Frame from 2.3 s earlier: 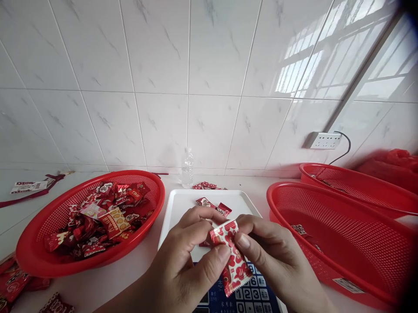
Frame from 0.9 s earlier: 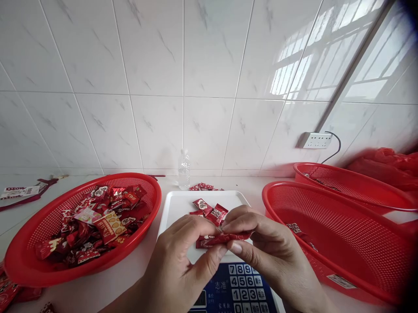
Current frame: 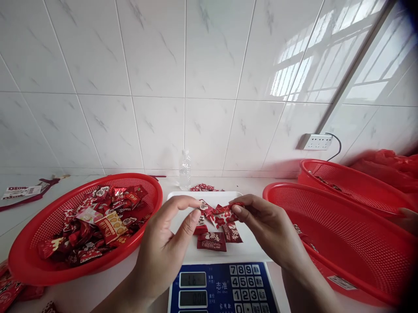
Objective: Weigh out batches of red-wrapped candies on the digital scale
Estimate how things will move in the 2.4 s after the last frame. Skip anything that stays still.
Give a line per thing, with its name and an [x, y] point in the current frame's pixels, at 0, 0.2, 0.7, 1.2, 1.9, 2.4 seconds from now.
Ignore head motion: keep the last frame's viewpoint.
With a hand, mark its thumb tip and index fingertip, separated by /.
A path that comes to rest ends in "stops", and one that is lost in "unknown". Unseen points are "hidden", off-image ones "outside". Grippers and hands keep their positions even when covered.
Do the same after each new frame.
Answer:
red and white patterned candy: [221, 216] [217, 223] stops
batch of dark red candies: [216, 235] [216, 235] [214, 227] [213, 223] [205, 221] [209, 225]
left hand: [197, 213]/[203, 208] [197, 213]/[202, 205] [215, 252]/[220, 233] [213, 240]/[210, 209] [208, 236]/[203, 200] [216, 239]/[208, 209]
right hand: [231, 207]/[229, 209] [225, 212]/[218, 200] [230, 231]/[217, 225] [222, 227]/[213, 211] [203, 226]/[196, 209] [215, 230]/[208, 207]

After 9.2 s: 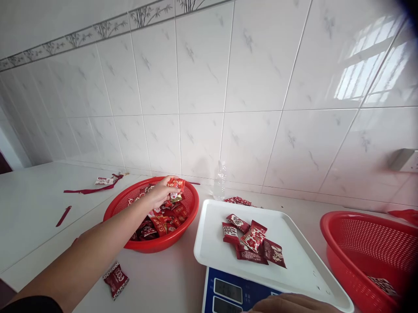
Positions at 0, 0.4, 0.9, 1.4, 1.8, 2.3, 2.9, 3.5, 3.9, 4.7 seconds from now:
batch of dark red candies: [251, 243] [251, 243] [251, 243] [251, 243] [251, 243] [251, 243] [251, 243] [239, 234] [239, 226] [236, 225]
handful of red and gold candies: [174, 187] [233, 227] [249, 238] [249, 242] [249, 235] [244, 257] [241, 270] [196, 212] [193, 212] [191, 211]
bright red candy with gold lettering: [176, 183] [243, 220] [282, 216] [280, 234] [299, 237] [247, 243] [222, 218] [202, 198] [200, 198] [196, 197]
left hand: [185, 189]/[182, 181] [249, 239]/[241, 207] [264, 243]/[250, 202] [263, 247]/[255, 208] [253, 231]/[243, 205] [248, 229]/[260, 234] [252, 226]/[263, 232] [201, 192]/[205, 190] [200, 192]/[204, 191] [198, 192]/[201, 189]

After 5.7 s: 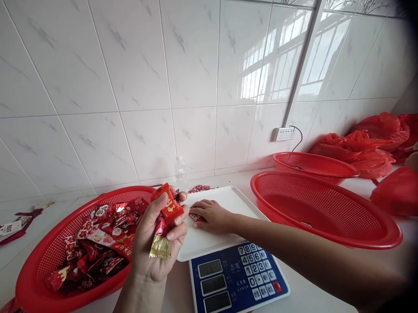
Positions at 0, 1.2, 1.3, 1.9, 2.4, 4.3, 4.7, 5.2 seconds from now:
batch of dark red candies: [198, 217] [299, 219] stops
handful of red and gold candies: [165, 221] [203, 214] [203, 216] [204, 215] [205, 218] [227, 214] stops
bright red candy with gold lettering: [169, 203] [213, 226] [217, 227] [225, 215] hidden [231, 221] stops
left hand: [171, 195]/[173, 192] [212, 213]/[208, 201] [212, 216]/[208, 200] [204, 224]/[210, 212] [205, 227]/[206, 215] unknown
right hand: [192, 226]/[187, 213] [250, 201]/[245, 193] [246, 204]/[241, 195] [224, 219]/[215, 214] [205, 211]/[200, 211] [244, 222]/[238, 219] stops

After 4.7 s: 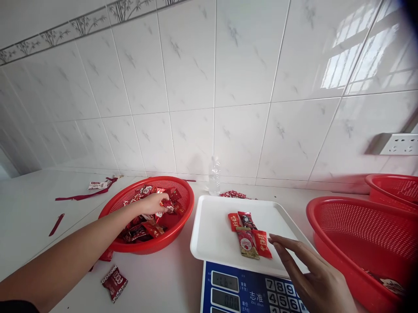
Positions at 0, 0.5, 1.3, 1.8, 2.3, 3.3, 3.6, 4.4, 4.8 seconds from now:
bright red candy with gold lettering: [262, 243] [262, 243] [262, 243] [262, 243] [262, 243] [262, 243] [262, 243] [269, 241] [279, 240]
small bunch of red candies: [167, 206] [161, 203] [239, 231] [236, 222] stops
bright red candy with gold lettering: hidden [162, 193] [227, 204] [228, 207] [207, 220] [245, 247] [252, 264] [248, 242] [248, 243]
left hand: [168, 212]/[169, 205] [172, 199]/[171, 194] [237, 210]/[237, 204] [229, 205]/[239, 200] [208, 227]/[208, 223] [253, 244]/[260, 222] [262, 270]/[266, 220] [252, 260]/[258, 237] [249, 253]/[254, 238]
right hand: [278, 247]/[270, 242] [276, 247]/[270, 241] [279, 243]/[267, 239] [279, 243]/[267, 237] [273, 244]/[263, 239] [266, 268]/[258, 241] [257, 277]/[244, 245] [270, 244]/[265, 234] [276, 240]/[271, 231]

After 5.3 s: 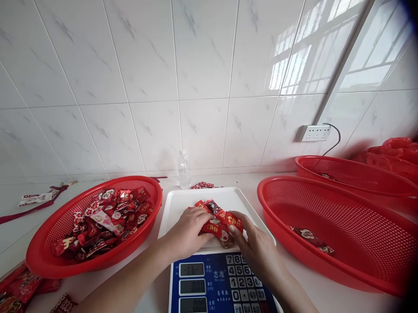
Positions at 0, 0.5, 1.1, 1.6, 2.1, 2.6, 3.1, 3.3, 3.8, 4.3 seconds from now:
handful of red and gold candies: [213, 214] [215, 217] [218, 222] [223, 231] [222, 232] [215, 224] stops
bright red candy with gold lettering: [233, 222] [232, 221] [234, 221] [237, 219] [240, 216] [243, 218] [240, 219] stops
bright red candy with gold lettering: [213, 227] [213, 227] [210, 221] [219, 219] [222, 220] [210, 218] stops
left hand: [213, 236]/[218, 222] [212, 223]/[213, 217] [217, 227]/[212, 209] [231, 234]/[225, 203] [228, 233]/[225, 212] [158, 195]/[161, 193] [130, 246]/[144, 221] unknown
right hand: [230, 224]/[227, 216] [231, 223]/[227, 215] [231, 223]/[228, 215] [234, 221]/[230, 214] [236, 219]/[233, 211] [237, 222]/[236, 212] [233, 224]/[235, 213] stops

